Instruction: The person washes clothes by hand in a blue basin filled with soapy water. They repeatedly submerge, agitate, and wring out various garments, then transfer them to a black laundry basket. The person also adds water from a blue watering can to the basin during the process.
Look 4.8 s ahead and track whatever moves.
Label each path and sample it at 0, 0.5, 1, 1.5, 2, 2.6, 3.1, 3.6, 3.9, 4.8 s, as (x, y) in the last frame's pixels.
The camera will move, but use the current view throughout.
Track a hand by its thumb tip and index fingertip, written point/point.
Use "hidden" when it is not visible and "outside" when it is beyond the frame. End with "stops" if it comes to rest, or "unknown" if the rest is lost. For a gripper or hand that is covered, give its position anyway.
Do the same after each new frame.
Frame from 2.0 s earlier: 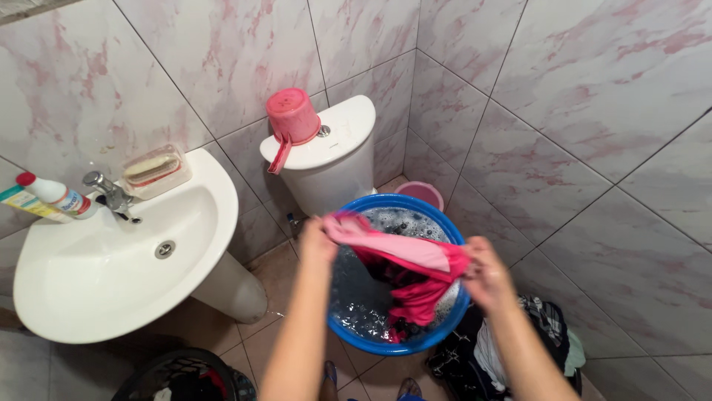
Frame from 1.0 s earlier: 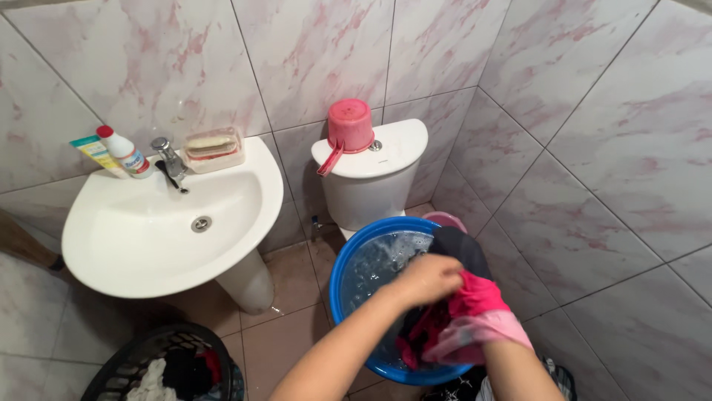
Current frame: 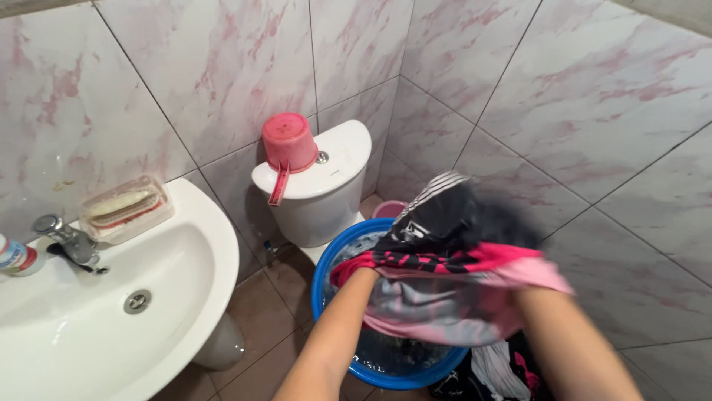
pink, black and gray garment: (451, 267) (398, 290) (409, 273) (380, 331) (378, 337) (419, 271) (386, 263) (385, 251) (350, 272) outside
red, black and gray garment: hidden hidden hidden hidden hidden hidden (431, 336) (431, 336) (431, 336) (402, 357)
left hand: (403, 260)/(405, 263) (373, 217)/(375, 210) (432, 218)/(441, 202) (382, 344)/(378, 312) (386, 348)/(378, 309) (445, 269)/(433, 239) (357, 249)/(363, 235) (416, 224)/(414, 231) (364, 250)/(353, 238) outside/(223, 381)
right hand: (436, 288)/(439, 278) (465, 230)/(459, 211) (439, 230)/(447, 217) (391, 332)/(397, 317) (403, 298)/(401, 301) (478, 284)/(474, 284) (426, 246)/(407, 242) (395, 269)/(399, 265) (371, 306)/(366, 293) (403, 331)/(404, 322)

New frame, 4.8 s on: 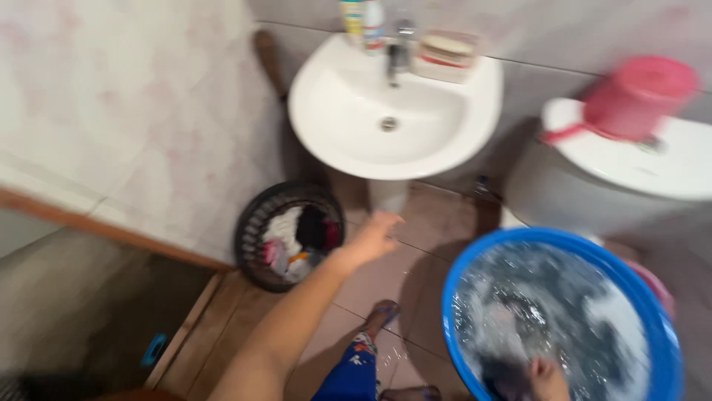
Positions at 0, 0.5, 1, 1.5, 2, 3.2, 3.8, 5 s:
red, black and gray garment: (507, 368) (682, 397) (626, 370) outside outside outside (649, 316) hidden
left hand: (395, 244)/(400, 220) (545, 361)/(563, 344) (644, 327)/(666, 323) (618, 377)/(646, 353) outside outside (660, 307)/(634, 302) (499, 283)/(511, 272)
right hand: (533, 358)/(542, 356) outside (672, 391)/(711, 382) outside outside/(689, 393) outside (574, 331)/(570, 307) outside

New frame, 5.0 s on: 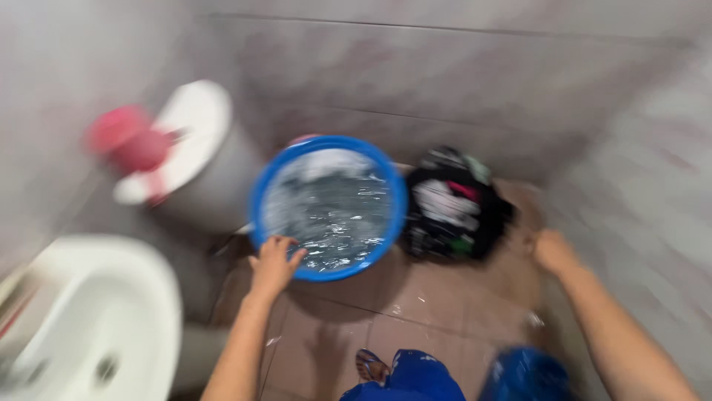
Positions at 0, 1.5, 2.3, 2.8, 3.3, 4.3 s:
blue plastic water jug: (525, 376) (525, 376) (548, 393) (505, 308) (478, 259) (471, 225)
left hand: (304, 253)/(294, 242) (584, 304)/(589, 291) (398, 292)/(401, 276) (413, 296)/(414, 276) (305, 253)/(303, 238) (309, 261)/(283, 255)
right hand: (522, 247)/(523, 240) outside (554, 391)/(560, 395) (522, 320)/(529, 306) (497, 264)/(495, 244) (429, 201)/(434, 194)

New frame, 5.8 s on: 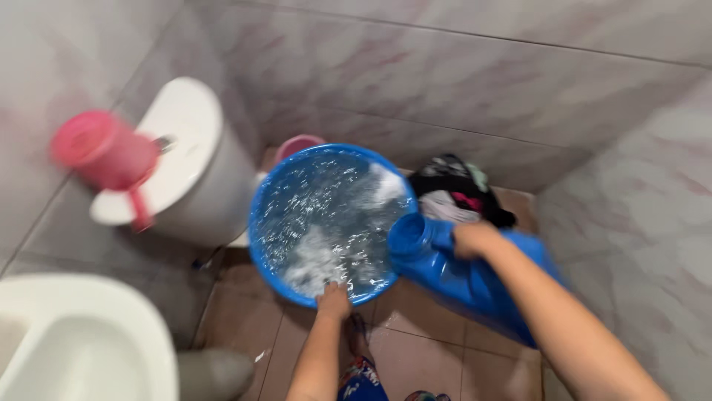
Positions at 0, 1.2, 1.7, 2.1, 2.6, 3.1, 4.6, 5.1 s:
blue plastic water jug: (478, 273) (531, 378) (536, 363) (536, 363) (536, 363) (536, 363) (536, 363) hidden
bunch of black, white and pink clothes: (454, 203) (454, 203) (454, 203) (454, 203) (477, 208) (484, 191) (351, 225) (321, 228)
left hand: (348, 303)/(342, 283) (357, 244)/(351, 231) (393, 255)/(380, 227) (406, 248)/(393, 218) (400, 271)/(389, 243) (417, 258)/(404, 225) (389, 274)/(382, 232) (361, 266)/(352, 247)
right hand: (463, 252)/(464, 247) (555, 398)/(565, 394) (523, 385)/(519, 374) (499, 284)/(496, 280) (505, 213)/(490, 230) (493, 199)/(497, 196) (444, 240)/(441, 228) (481, 272)/(478, 268)

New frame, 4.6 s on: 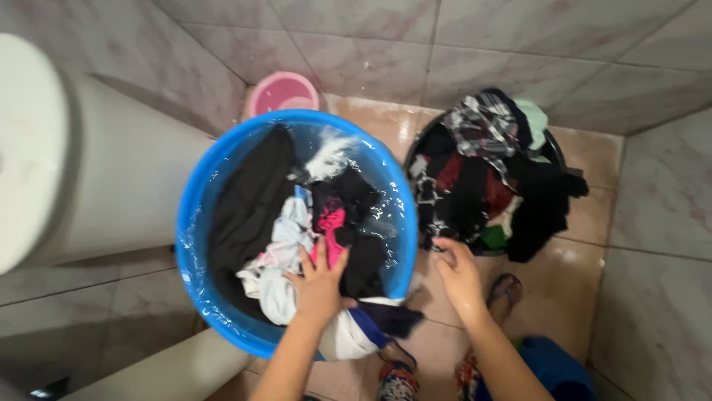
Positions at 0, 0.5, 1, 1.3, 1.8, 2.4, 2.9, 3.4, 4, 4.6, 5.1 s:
bunch of black, white and pink clothes: (295, 245) (283, 233) (234, 372) stops
black garment with white pattern: (432, 212) (432, 212) (432, 212) (467, 211) (525, 206) (228, 263) (202, 313) stops
plain black garment: (467, 200) (467, 200) (467, 200) (489, 194) (551, 195) (346, 214) (42, 359) (42, 359) (297, 244) outside outside
left hand: (354, 305)/(347, 245) (329, 280)/(319, 253) (405, 258)/(384, 243) (417, 252)/(391, 240) (415, 238)/(393, 229) (271, 269)/(239, 240) (281, 309)/(282, 283) (231, 341)/(231, 287) (291, 354)/(262, 315) (156, 242)/(166, 220) (15, 278)/(76, 226)
right hand: (436, 256)/(434, 237) (500, 275)/(497, 268) (477, 231)/(461, 214) (485, 220)/(476, 219) (537, 229)/(536, 208) (317, 248)/(313, 182) (359, 275)/(354, 240) (260, 261)/(245, 241) (361, 262)/(338, 245) (232, 200)/(168, 174) (209, 196)/(199, 195)

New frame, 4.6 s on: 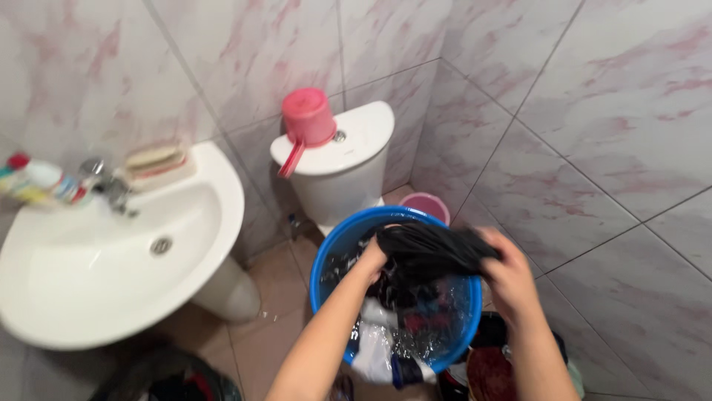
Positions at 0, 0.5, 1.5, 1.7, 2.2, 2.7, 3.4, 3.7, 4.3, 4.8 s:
black garment with white pattern: (384, 287) (384, 287) (384, 287) (384, 287) (384, 287) (373, 278) (456, 224) (573, 220) (431, 249) (388, 229)
plain black garment: (434, 252) (399, 230) (423, 209) (423, 220) (321, 231) (109, 386) hidden hidden hidden hidden
left hand: (399, 238)/(404, 233) (369, 208)/(395, 211) (447, 205)/(448, 218) (458, 235)/(448, 242) (328, 206)/(323, 209) (30, 380)/outside (400, 310)/(386, 257) (432, 252)/(434, 241) (404, 223)/(419, 219) (355, 214)/(372, 210)
right hand: (483, 269)/(477, 245) (435, 246)/(423, 238) (428, 224)/(439, 223) (407, 247)/(406, 234) (390, 266)/(387, 244) (375, 302)/(381, 295) (568, 114)/(550, 135) unknown

